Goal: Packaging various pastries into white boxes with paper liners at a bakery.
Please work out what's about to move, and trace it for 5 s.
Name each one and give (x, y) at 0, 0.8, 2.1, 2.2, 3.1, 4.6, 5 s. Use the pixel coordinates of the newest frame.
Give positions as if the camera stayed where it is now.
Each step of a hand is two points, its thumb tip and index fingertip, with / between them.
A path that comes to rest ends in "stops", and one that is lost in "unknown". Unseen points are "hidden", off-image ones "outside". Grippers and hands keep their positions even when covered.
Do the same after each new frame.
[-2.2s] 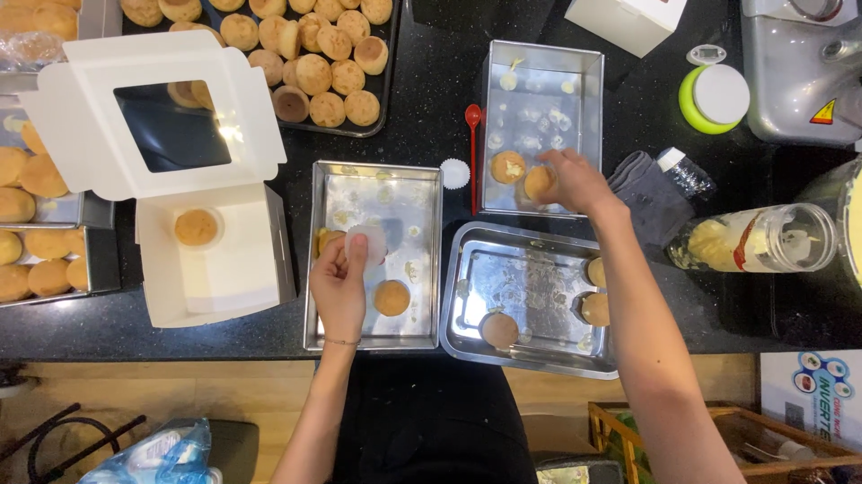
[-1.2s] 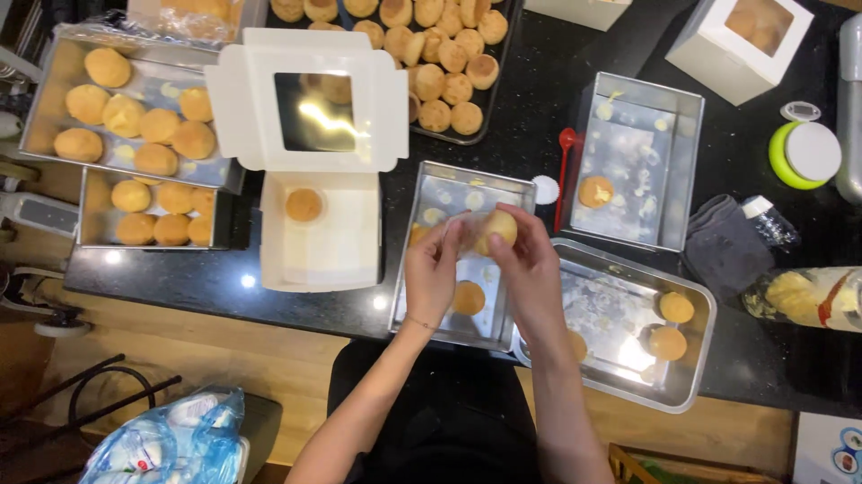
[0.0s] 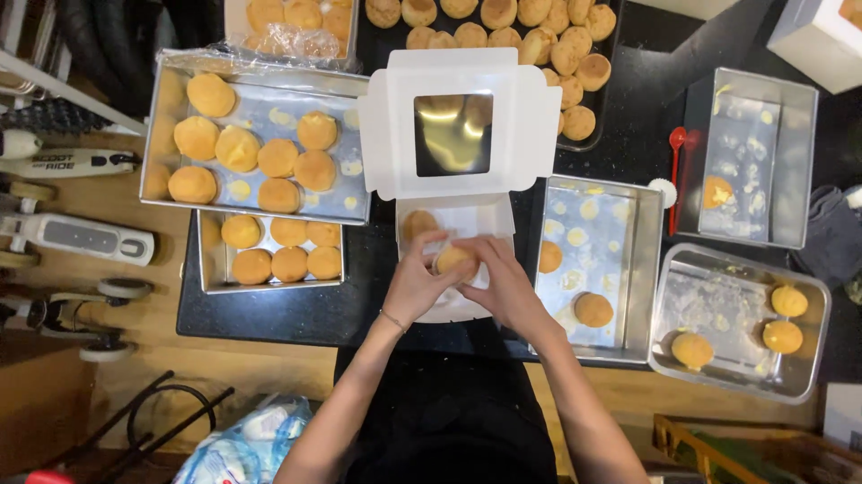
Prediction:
round golden cream puff: (457, 262) (472, 219) (480, 229) stops
round golden cream puff: (315, 169) (315, 169) (315, 169) (315, 169) (315, 169) (315, 169) (326, 207)
white paper liner: hidden hidden hidden hidden (672, 147) (209, 338) (117, 321)
open white window box: (455, 242) (482, 250) (512, 288) stops
stack of white paper liners: (661, 194) (661, 194) (686, 149) (685, 147) (643, 208) stops
left hand: (468, 267)/(446, 235) (431, 268)/(421, 235) (689, 142)/(677, 138) (687, 138)/(670, 139) (667, 131)/(660, 130) (187, 337)/(204, 323) (95, 309)/(109, 298)
right hand: (458, 291)/(454, 242) (460, 237)/(479, 203) (706, 139)/(709, 140) (701, 142)/(709, 140) (683, 142)/(699, 142) (366, 259)/(355, 242) (335, 233)/(328, 186)

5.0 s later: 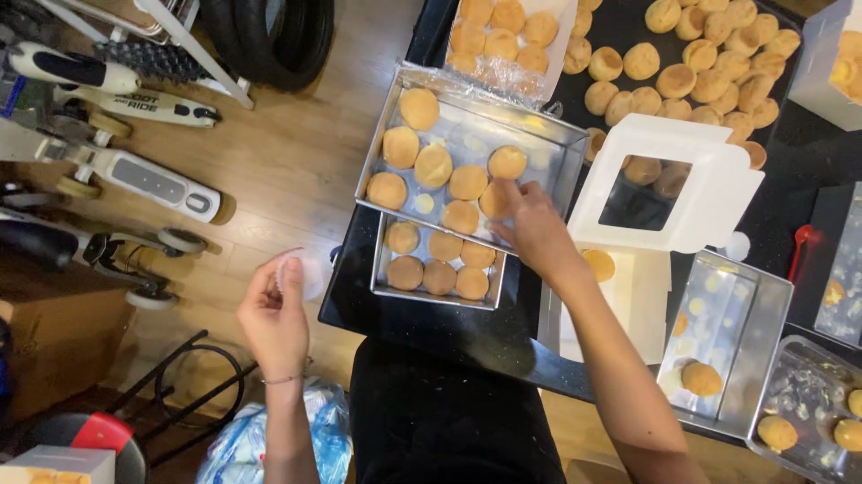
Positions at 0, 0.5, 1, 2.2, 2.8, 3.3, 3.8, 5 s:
round golden cream puff: (496, 200) (502, 212) (584, 257) (670, 355) (669, 274) (678, 278) (719, 273) (719, 273)
white paper liner: (304, 278) (302, 273) (542, 234) (640, 346) hidden hidden hidden hidden
stack of white paper liners: (735, 246) (735, 246) (735, 246) (735, 246) (735, 246) (735, 246) (733, 233) (781, 230)
left hand: (293, 264)/(297, 256) (289, 260)/(294, 252) (525, 224)/(524, 214) (646, 347)/(633, 312) (609, 279)/(611, 273) (609, 286)/(615, 277) (686, 306)/(686, 296) (822, 362)/(816, 336)
right hand: (496, 226)/(502, 181) (495, 232)/(503, 191) (564, 277)/(585, 227) (666, 373)/(675, 330) (650, 280)/(667, 270) (643, 298)/(655, 271) (759, 230)/(775, 234) (816, 360)/(813, 357)

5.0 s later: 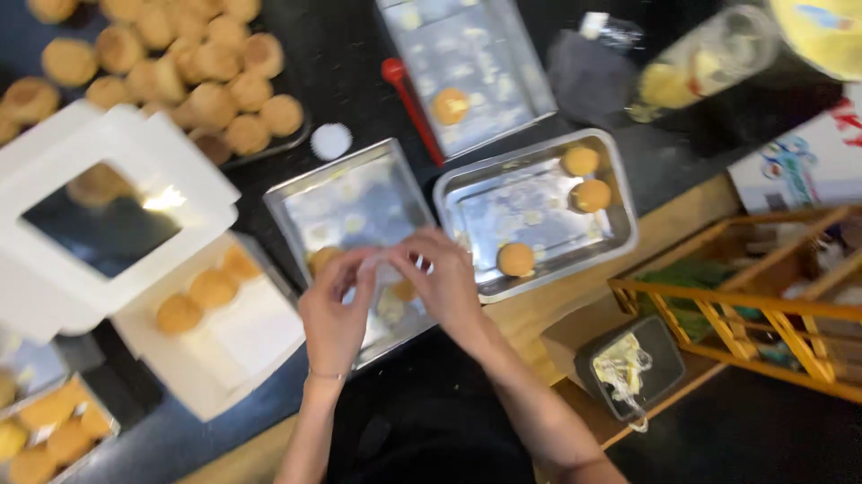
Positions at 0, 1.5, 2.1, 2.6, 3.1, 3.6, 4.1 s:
round golden cream puff: (325, 261) (325, 261) (325, 261) (332, 249) (345, 241) (344, 229) (320, 198)
white paper liner: (379, 268) (264, 268) (217, 301) (185, 325) (179, 329) (188, 333) (203, 343)
puff with cream on top: (451, 105) (451, 89) (452, 87) (460, 77) stops
left hand: (371, 267)/(356, 244) (252, 267)/(250, 260) (203, 298)/(206, 289) (172, 324)/(180, 319) (166, 330)/(177, 326) (174, 334)/(184, 330) (193, 343)/(200, 339)
right hand: (390, 256)/(394, 251) (453, 110)/(445, 64) (451, 95)/(452, 53) (349, 274)/(331, 230) (350, 262)/(345, 225) (348, 245)/(345, 213) (340, 216)/(320, 191)

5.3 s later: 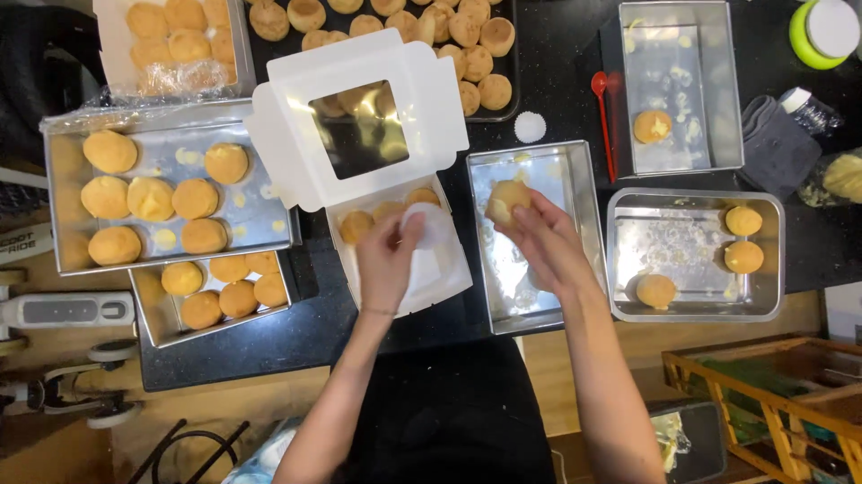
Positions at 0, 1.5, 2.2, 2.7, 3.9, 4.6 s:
round golden cream puff: (508, 203) (393, 258) (373, 256) (367, 242) (314, 240) (314, 240)
white paper liner: (426, 225) (371, 264) hidden hidden hidden hidden
left hand: (417, 221)/(416, 214) (404, 273)/(387, 237) (351, 285)/(327, 257) (352, 278)/(337, 250) (780, 163)/(778, 160) (510, 106)/(505, 105)
right hand: (514, 208)/(506, 190) (390, 288)/(373, 218) (369, 272)/(378, 217) (363, 269)/(380, 225) (768, 206)/(770, 209) (599, 120)/(600, 109)

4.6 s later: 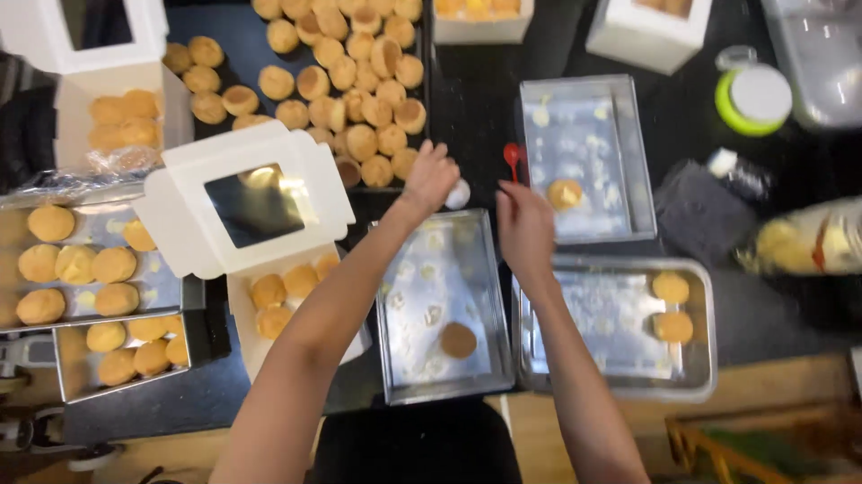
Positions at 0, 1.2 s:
clear jar holding piping bag: (805, 243) (851, 269)
left hand: (450, 183)/(445, 182) (852, 257)/(843, 256)
right hand: (506, 197)/(507, 186) (825, 269)/outside

